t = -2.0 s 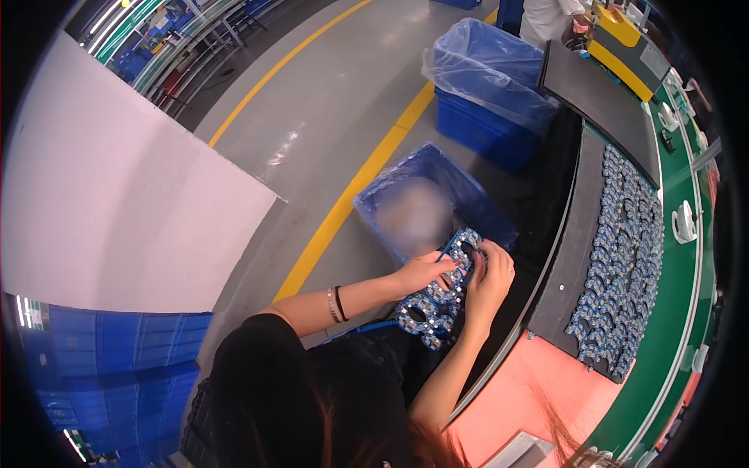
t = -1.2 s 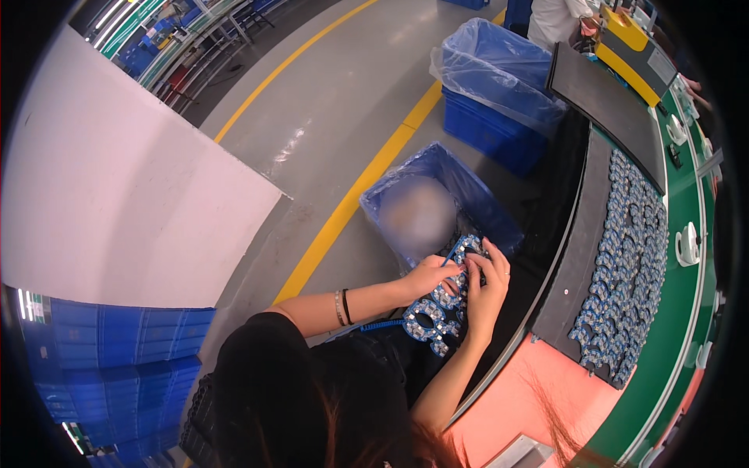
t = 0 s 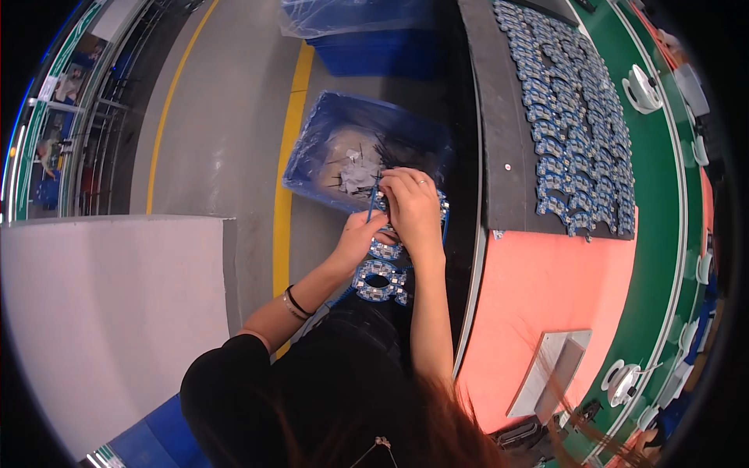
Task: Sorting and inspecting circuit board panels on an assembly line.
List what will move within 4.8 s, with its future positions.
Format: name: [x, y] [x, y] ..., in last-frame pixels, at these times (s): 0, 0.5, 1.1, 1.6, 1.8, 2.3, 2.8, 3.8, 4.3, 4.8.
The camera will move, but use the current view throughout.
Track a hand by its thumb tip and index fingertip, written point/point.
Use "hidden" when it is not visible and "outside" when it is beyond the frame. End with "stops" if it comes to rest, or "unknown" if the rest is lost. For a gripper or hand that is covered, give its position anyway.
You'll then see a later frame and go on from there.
blue circuit board panel with six oval cutouts: [396, 238] [404, 240] [397, 232] [395, 231] [393, 231] [386, 227] [379, 214] [371, 183] [367, 193] [369, 197]
left hand: [388, 211]/[399, 221] [389, 210]/[396, 220] [382, 203]/[389, 216] [380, 200]/[387, 215] [379, 202]/[387, 218] [377, 203]/[384, 214] [357, 187]/[372, 195] [351, 172]/[339, 179] [353, 171]/[346, 189] [357, 175]/[351, 192]
right hand: [389, 186]/[388, 182] [396, 184]/[396, 180] [383, 188]/[382, 181] [381, 181]/[382, 177] [381, 183]/[382, 179] [401, 172]/[400, 168] [406, 178]/[406, 170] [408, 177]/[416, 175] [413, 171]/[417, 161] [411, 169]/[415, 160]

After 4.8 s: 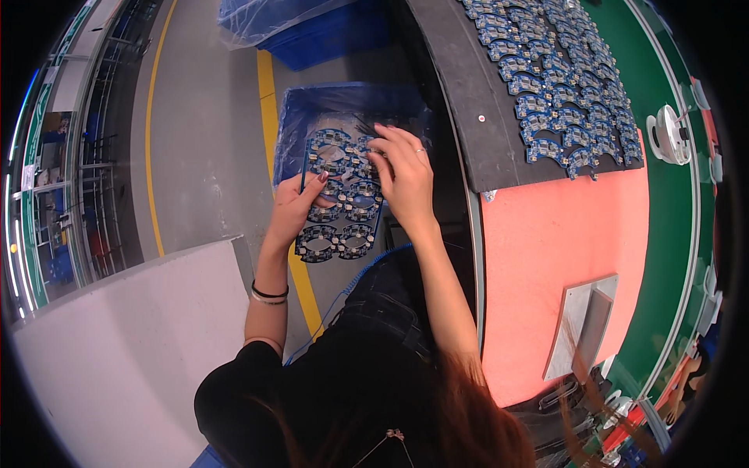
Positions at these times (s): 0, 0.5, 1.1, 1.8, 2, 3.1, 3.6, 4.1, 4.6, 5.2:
left hand: [323, 175]/[324, 193] [332, 180]/[330, 196] [316, 172]/[331, 181] [310, 173]/[326, 179] [310, 175]/[326, 181] [302, 171]/[317, 178] [296, 167]/[311, 169] [295, 165]/[311, 164] [296, 166]/[311, 166] [305, 165]/[320, 163]
right hand: [376, 152]/[378, 143] [377, 147]/[378, 142] [372, 161]/[371, 156] [384, 152]/[381, 147] [387, 155]/[381, 147] [373, 158]/[371, 151] [371, 174]/[371, 171] [368, 173]/[366, 167] [362, 178]/[364, 170] [360, 175]/[361, 169]

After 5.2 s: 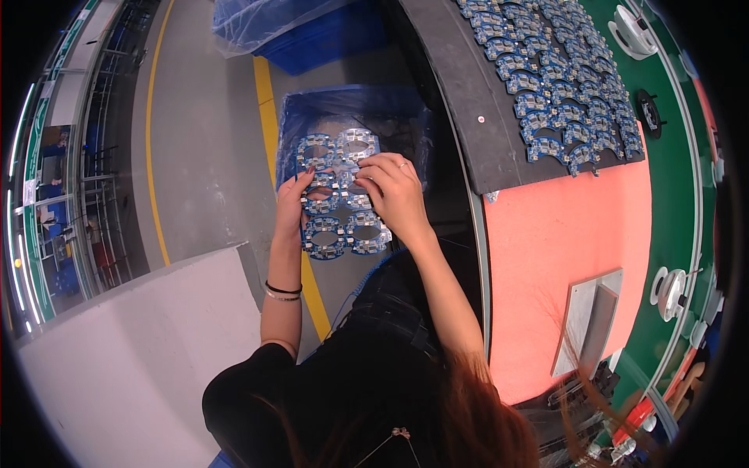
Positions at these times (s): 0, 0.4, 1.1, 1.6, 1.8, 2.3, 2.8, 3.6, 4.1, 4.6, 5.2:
blue circuit board panel with six oval cutouts: [343, 193] [341, 189] [348, 187] [348, 185] [350, 186] [353, 185] [355, 186] [355, 183] [368, 187] stops
left hand: [308, 171]/[323, 169] [306, 170]/[320, 168] [313, 164]/[330, 168] [314, 162]/[330, 162] [316, 165]/[332, 165] [321, 162]/[335, 166] [325, 162]/[339, 167] [323, 159]/[336, 161] [330, 159]/[343, 160] [338, 158]/[351, 167] [338, 155]/[350, 163]

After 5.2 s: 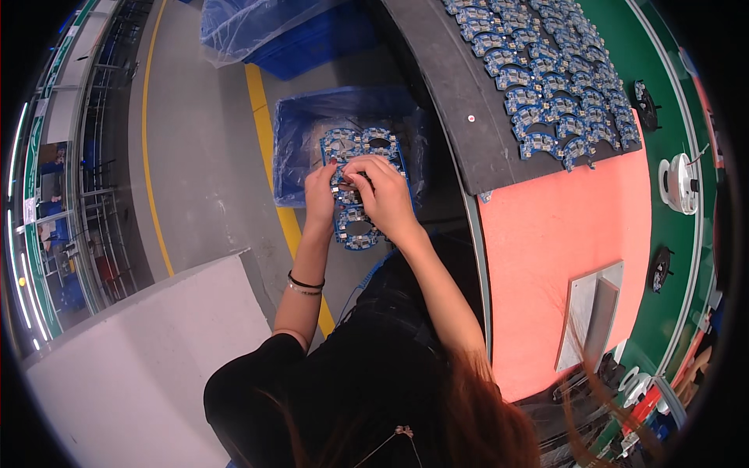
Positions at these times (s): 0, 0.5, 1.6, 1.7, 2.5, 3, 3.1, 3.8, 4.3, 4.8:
blue circuit board panel with six oval cutouts: [366, 186] [367, 182] [357, 165] [358, 164] [362, 159] [363, 154] [362, 155] [359, 152] [359, 151] [349, 151]
left hand: [332, 161]/[345, 168] [330, 159]/[342, 163] [313, 150]/[330, 149] [313, 149]/[331, 148] [321, 137]/[338, 145] [322, 131]/[339, 134] [322, 132]/[340, 136] [319, 130]/[336, 132] [318, 128]/[336, 132] [310, 133]/[327, 135]
right hand: [351, 178]/[351, 171] [347, 183]/[345, 177] [343, 199]/[344, 195] [343, 197]/[343, 192] [351, 190]/[348, 188] [347, 193]/[349, 189] [358, 187]/[359, 181] [365, 190]/[366, 183] [365, 182]/[367, 177] [372, 184]/[369, 175]

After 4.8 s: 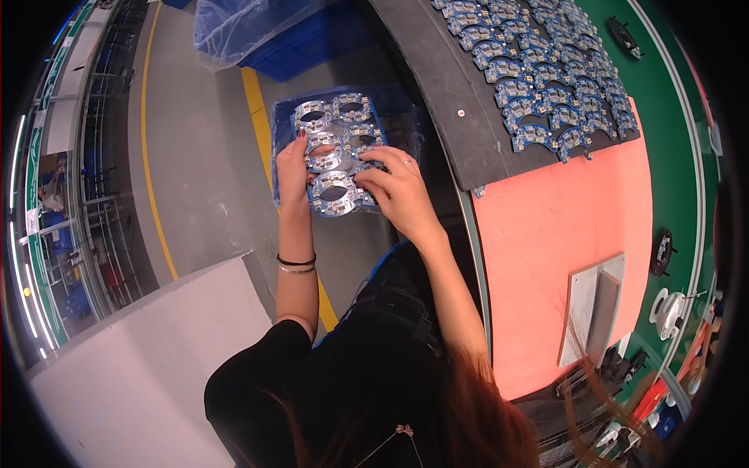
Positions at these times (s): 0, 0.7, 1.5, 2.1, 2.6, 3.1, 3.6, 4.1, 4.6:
blue circuit board panel with six oval cutouts: [343, 151] [343, 150] [341, 153] [335, 153] [335, 152] [337, 153] [338, 156] [335, 156] [328, 128]
left hand: [304, 134]/[322, 136] [300, 133]/[318, 134] [301, 133]/[318, 136] [296, 136]/[313, 139] [297, 133]/[312, 134] [299, 137]/[314, 137] [299, 138]/[313, 138] [295, 137]/[313, 139] [325, 139]/[323, 140]
right hand: [367, 183]/[364, 174] [360, 187]/[363, 181] [361, 186]/[363, 181] [371, 174]/[370, 167] [371, 190]/[371, 184] [381, 180]/[381, 173] [385, 176]/[387, 171] [379, 173]/[381, 168] [379, 171]/[378, 163]

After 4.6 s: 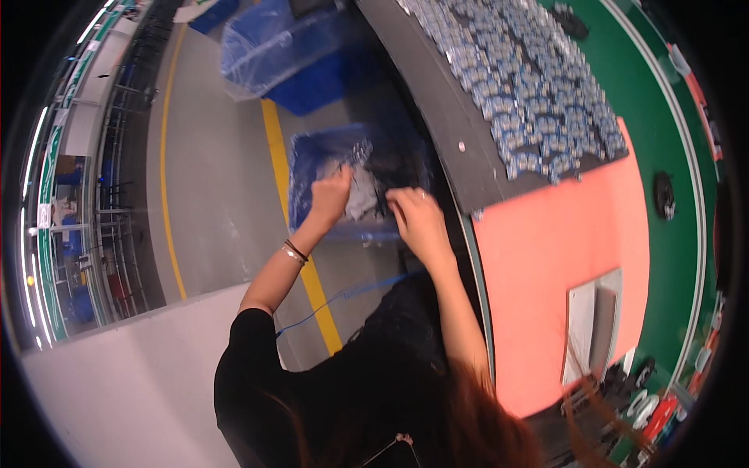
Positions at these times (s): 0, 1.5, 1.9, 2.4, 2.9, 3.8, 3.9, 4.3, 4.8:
blue circuit board panel with six oval cutouts: [350, 164] [627, 378] [628, 354] [624, 345] [617, 332] [619, 302] [622, 298] [627, 296] [619, 295]
left hand: [347, 174]/[345, 175] [661, 377]/[690, 366] [633, 298]/[636, 296] [626, 282]/[629, 282] [619, 269]/[617, 272] [617, 245]/[621, 229] [618, 243]/[624, 228] [625, 245]/[620, 229] [610, 234]/[606, 240]
right hand: [395, 203]/[394, 196] [614, 428]/[621, 424] [614, 399]/[616, 395] [613, 389]/[617, 383] [608, 381]/[614, 365] [617, 364]/[612, 339] [617, 362]/[609, 332] [621, 360]/[604, 335] [619, 341]/[605, 328]

